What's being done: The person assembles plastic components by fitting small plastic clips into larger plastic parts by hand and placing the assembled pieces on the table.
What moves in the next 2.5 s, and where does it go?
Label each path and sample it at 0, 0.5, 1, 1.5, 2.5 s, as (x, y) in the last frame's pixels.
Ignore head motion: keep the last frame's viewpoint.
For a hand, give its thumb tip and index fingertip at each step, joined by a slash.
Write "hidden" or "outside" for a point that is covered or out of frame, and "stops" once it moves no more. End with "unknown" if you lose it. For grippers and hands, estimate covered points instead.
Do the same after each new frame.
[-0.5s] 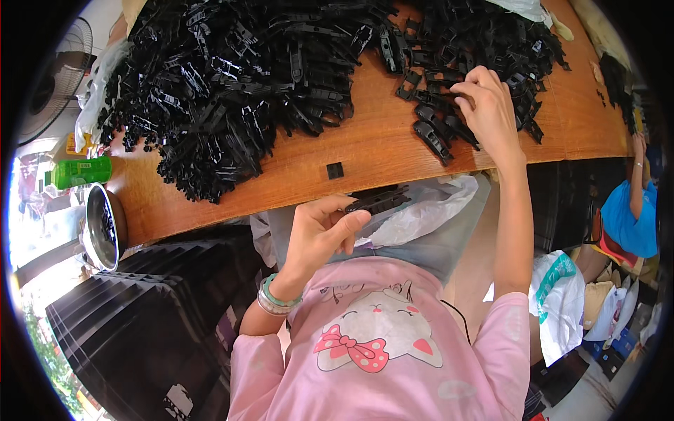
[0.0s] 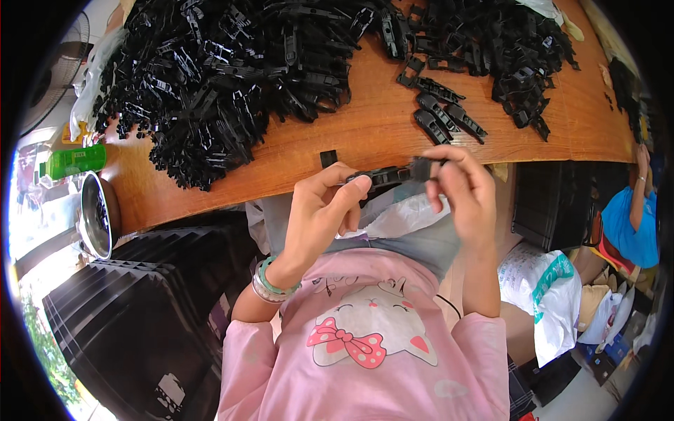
long black plastic part: (381, 177) (373, 193) (379, 203) hidden hidden
small black plastic clip: (423, 168) (385, 191) (374, 203) hidden hidden
long black plastic part: (433, 127) (433, 127) (433, 127) (437, 133) (437, 175)
small black plastic clip: (409, 73) (409, 73) (409, 73) (408, 68) (437, 174)
left hand: (363, 182)/(364, 193) (395, 203)/(387, 202) (369, 159)/(362, 158) (413, 159)/(426, 147) (424, 186)/(422, 157)
right hand: (432, 182)/(428, 154) (396, 211)/(395, 180) (392, 218)/(390, 191) (425, 73)/(421, 66) (432, 192)/(445, 167)

